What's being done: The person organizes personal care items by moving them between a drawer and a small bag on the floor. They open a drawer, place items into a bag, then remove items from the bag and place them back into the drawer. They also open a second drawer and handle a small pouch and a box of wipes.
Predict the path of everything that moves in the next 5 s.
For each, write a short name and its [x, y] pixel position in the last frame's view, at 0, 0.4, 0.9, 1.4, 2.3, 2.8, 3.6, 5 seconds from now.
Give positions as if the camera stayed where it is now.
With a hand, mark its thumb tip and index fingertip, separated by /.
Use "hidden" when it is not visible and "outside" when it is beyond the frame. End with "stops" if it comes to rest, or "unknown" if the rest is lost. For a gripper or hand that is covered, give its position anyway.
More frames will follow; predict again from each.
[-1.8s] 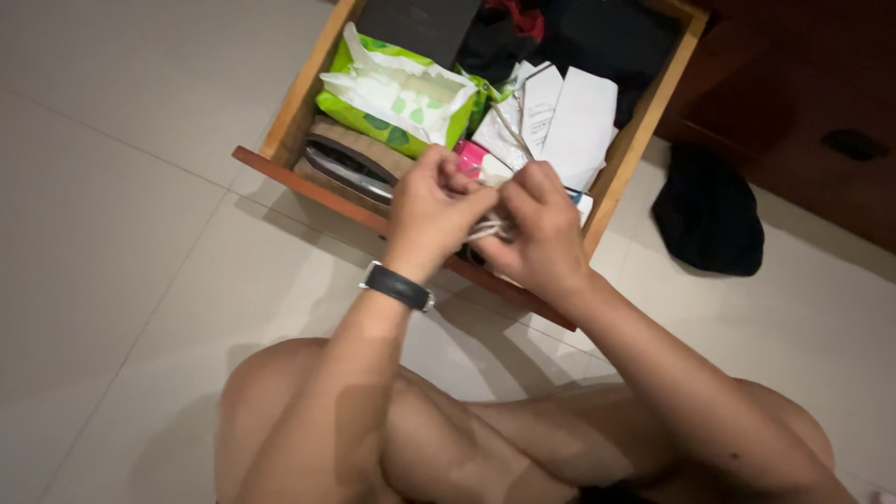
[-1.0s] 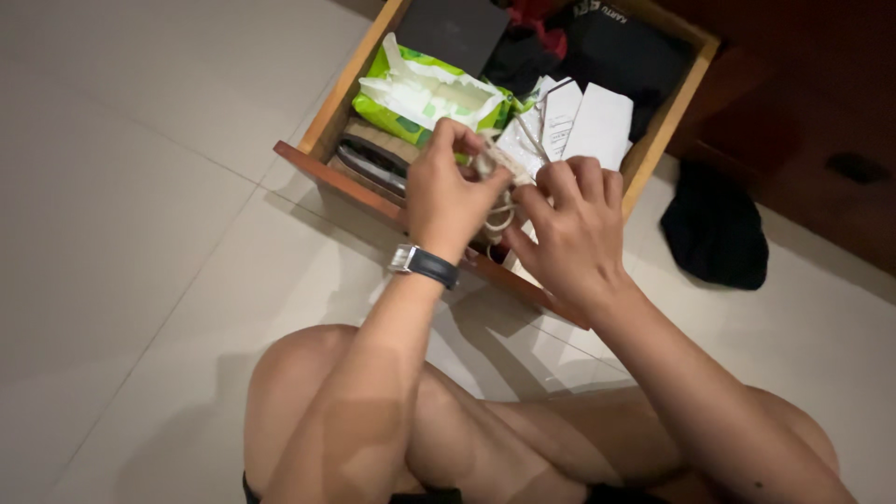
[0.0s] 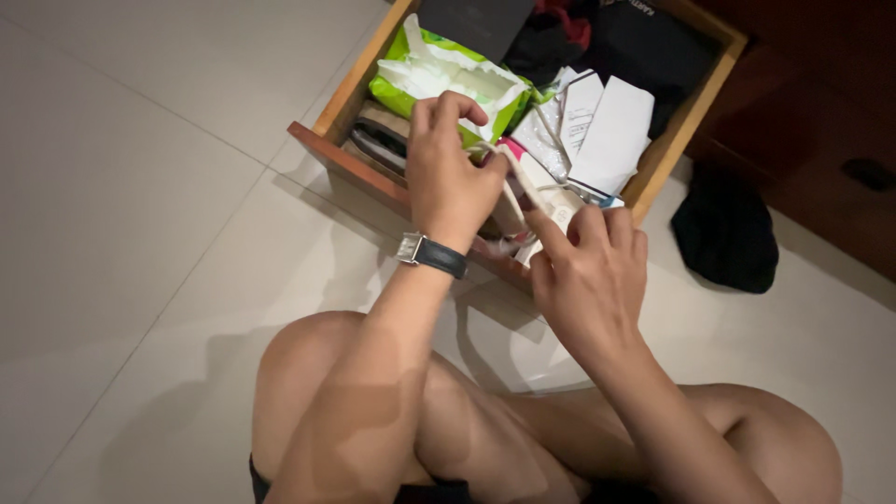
cream drawstring pouch: [512, 199] [524, 198] [519, 202] [527, 213] [550, 137] [503, 116] [223, 221] [219, 232]
purple ribbon and trinket bundle: hidden hidden hidden [518, 213] hidden hidden [279, 185] [212, 163]
left hand: [494, 151]/[474, 118] [526, 166]/[516, 140] [500, 152]/[490, 117] [509, 203]/[515, 177] [490, 118]/[507, 121] [472, 105]/[452, 119] [141, 208]/[169, 211] [191, 193]/[190, 163]
right hand: [544, 253]/[533, 219] [552, 256]/[532, 230] [551, 284]/[542, 248] [546, 216]/[551, 198] [586, 145]/[568, 129] [517, 126]/[502, 107] [240, 212]/[240, 190] [227, 160]/[220, 154]

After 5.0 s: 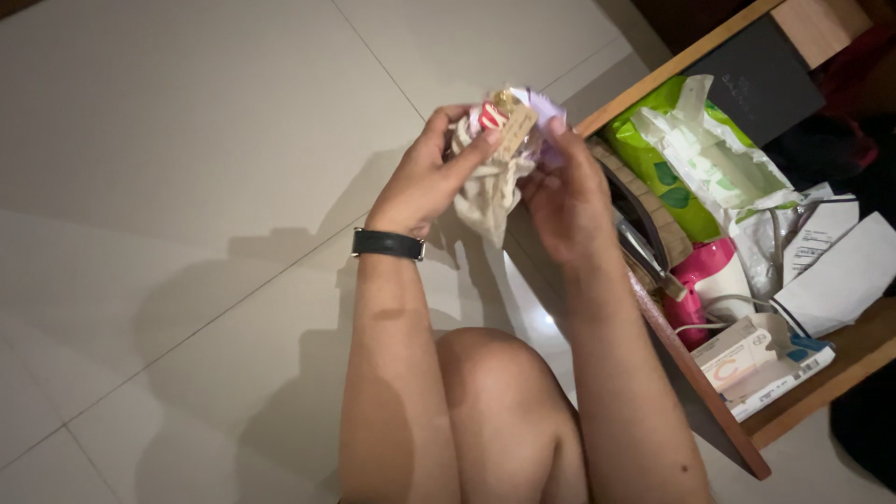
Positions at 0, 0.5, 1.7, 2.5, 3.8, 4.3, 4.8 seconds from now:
cream drawstring pouch: [490, 182] [512, 195] [495, 199] [484, 192] [483, 195] [487, 198] [481, 202]
purple ribbon and trinket bundle: [524, 123] [497, 112] [509, 121] [503, 146] [507, 124] [499, 131] [495, 133]
left hand: [497, 141]/[485, 115] [495, 159]/[480, 113] [473, 143]/[488, 128] [469, 116]/[474, 139] [468, 141]/[480, 127] [463, 149]/[466, 126] [456, 161]/[446, 127]
right hand: [557, 127]/[531, 118] [506, 136]/[501, 110] [502, 182]/[506, 121] [507, 203]/[501, 195] [509, 178]/[525, 161] [498, 182]/[502, 163] [493, 187]/[497, 165]

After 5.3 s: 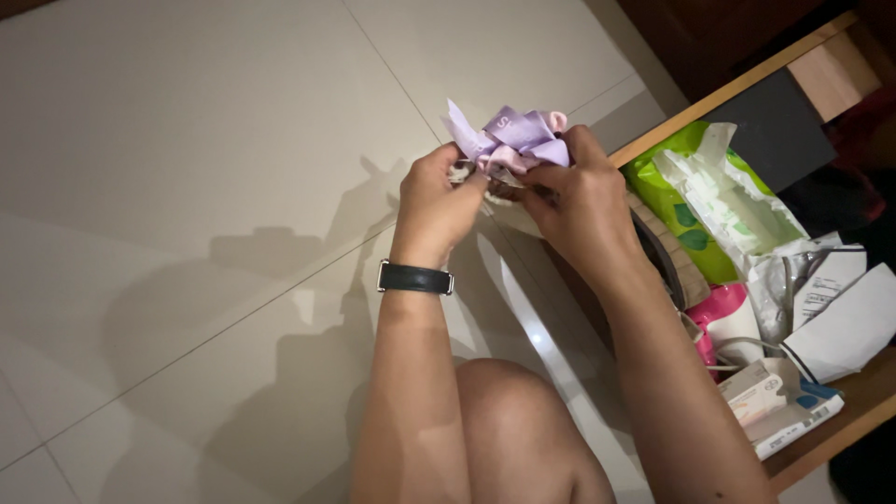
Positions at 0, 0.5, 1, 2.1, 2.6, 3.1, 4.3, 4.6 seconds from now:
cream drawstring pouch: [501, 193] [498, 190] [505, 188] [531, 188] [491, 210] [479, 192] [456, 125] [456, 125]
purple ribbon and trinket bundle: [512, 144] [513, 149] [529, 150] [524, 182] [495, 208] [471, 193] hidden hidden
brown zippered pouch: [668, 263] [668, 263] [668, 263] [668, 263] [668, 263] [668, 263] [668, 263] [693, 221]
left hand: [486, 168]/[485, 155] [491, 178]/[480, 147] [502, 163]/[509, 154] [519, 179]/[503, 159] [483, 161]/[487, 145] [484, 132]/[478, 113] [442, 158]/[420, 141] [526, 131]/[507, 111]
right hand: [521, 193]/[523, 169] [525, 205]/[522, 178] [524, 190]/[524, 176] [559, 184]/[572, 141] [564, 169]/[558, 144] [453, 225]/[434, 234] [581, 156]/[586, 130] [656, 267]/[672, 232]

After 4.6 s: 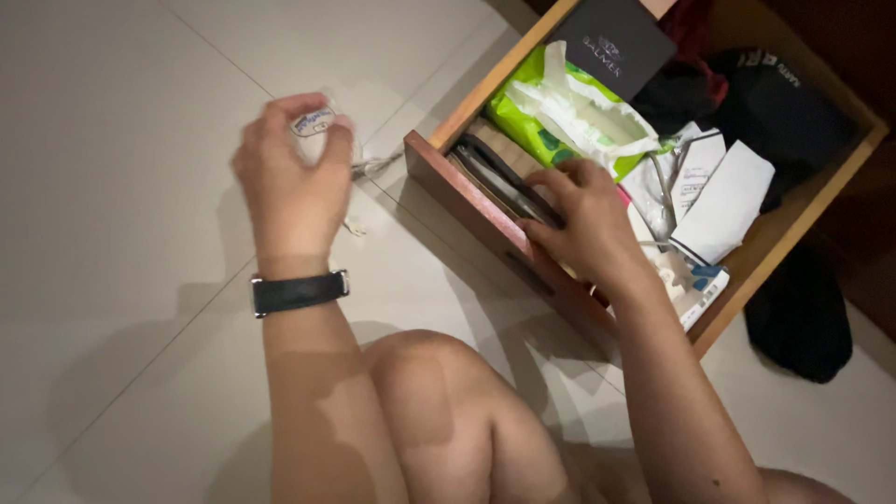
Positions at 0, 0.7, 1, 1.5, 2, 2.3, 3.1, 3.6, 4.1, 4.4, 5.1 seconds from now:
brown zippered pouch: [504, 179] [521, 186] [430, 150] [198, 143] [239, 164] [254, 113] stops
green tissue pack: [571, 119] [571, 119] [571, 119] [571, 119] [571, 119] [529, 93] [540, 43] [45, 94] [141, 172] [104, 163] [188, 154]
cream and pink medicine box: [672, 280] [672, 280] [672, 280] [672, 280] [672, 280] [672, 280] [672, 280] [672, 280] [672, 280] [672, 280] [674, 262]
left hand: [340, 122]/[314, 104] [383, 156]/[370, 140] [158, 140]/[178, 112] [181, 169]/[189, 152] [173, 131]/[129, 123] [268, 82]/[235, 31] [534, 62]/[503, 60] outside [131, 206]/[61, 184] [139, 172]/[14, 145] [643, 240]/[628, 208]
right hand: [529, 219]/[534, 180] [556, 190]/[560, 181] [475, 167]/[491, 164] [211, 173]/[215, 163] [352, 160]/[340, 129] [527, 148]/[581, 42] [560, 126]/[613, 32] [86, 232]/[91, 84] [167, 252]/[162, 168] [206, 201]/[221, 84] [703, 259]/[708, 248]

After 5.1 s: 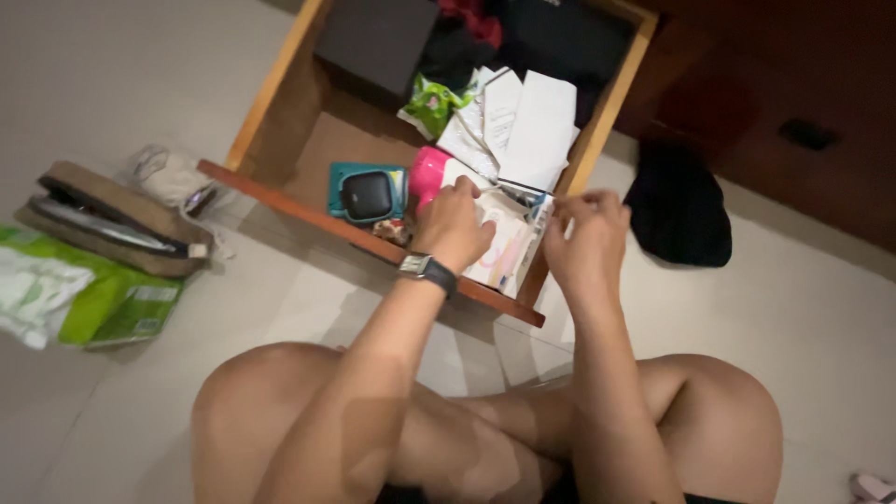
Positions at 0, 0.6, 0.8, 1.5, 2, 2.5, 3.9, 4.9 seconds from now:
cream and pink medicine box: [500, 245] [508, 206] [468, 182] [405, 156] [386, 154] [297, 115] [138, 249] outside
blue and white medicine box: [533, 245] [539, 238] [560, 233] [461, 205] [425, 237] [413, 169] [184, 229] [115, 192]
left hand: [495, 222]/[472, 194] [497, 218]/[488, 178] [466, 198]/[461, 157] [401, 145]/[453, 127] [367, 147]/[424, 126] [210, 86]/[312, 57] [112, 171]/[207, 136] [2, 217]/outside
right hand: [555, 221]/[557, 208] [557, 212]/[576, 196] [596, 211]/[617, 197] [471, 211]/[449, 163] [452, 222]/[416, 163] [456, 178]/[493, 115] [198, 316]/[160, 333] [262, 222]/[246, 194]

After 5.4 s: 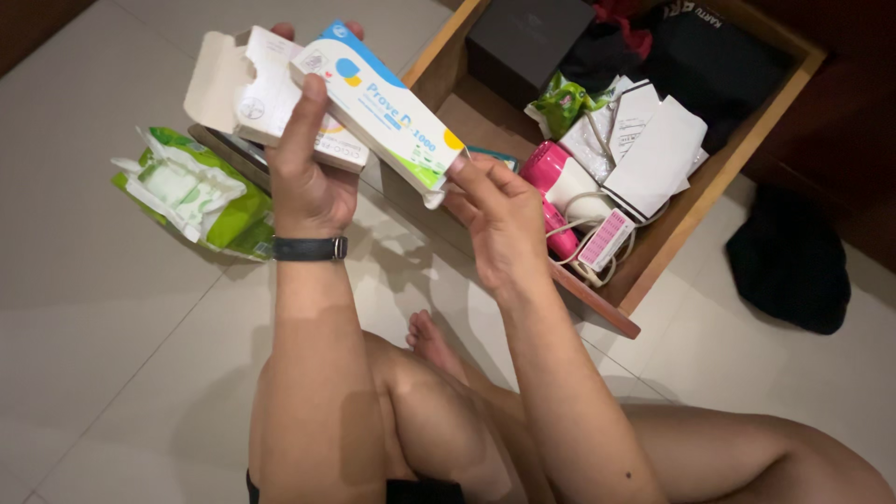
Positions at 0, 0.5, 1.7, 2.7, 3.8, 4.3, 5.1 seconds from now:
cream and pink medicine box: [280, 101] [274, 114] [473, 117] [456, 141] [494, 149] [385, 77] [464, 97]
blue and white medicine box: [381, 112] [366, 102] [582, 148] [515, 78] [553, 91] [783, 50] [667, 98]
flat white pill sleeve: hidden hidden hidden hidden [509, 164] [664, 97] [566, 154]
left hand: [316, 83]/[290, 24] [297, 84]/[276, 47] [537, 177]/[479, 76] [487, 121]/[442, 83] [488, 140]/[478, 99] [432, 102]/[391, 59] [504, 120]/[522, 84]
right hand: [463, 165]/[455, 166] [488, 183]/[483, 181] [578, 185]/[593, 148] [497, 146]/[486, 125] [519, 164]/[533, 150] [726, 134]/[730, 134] [604, 182]/[614, 158]

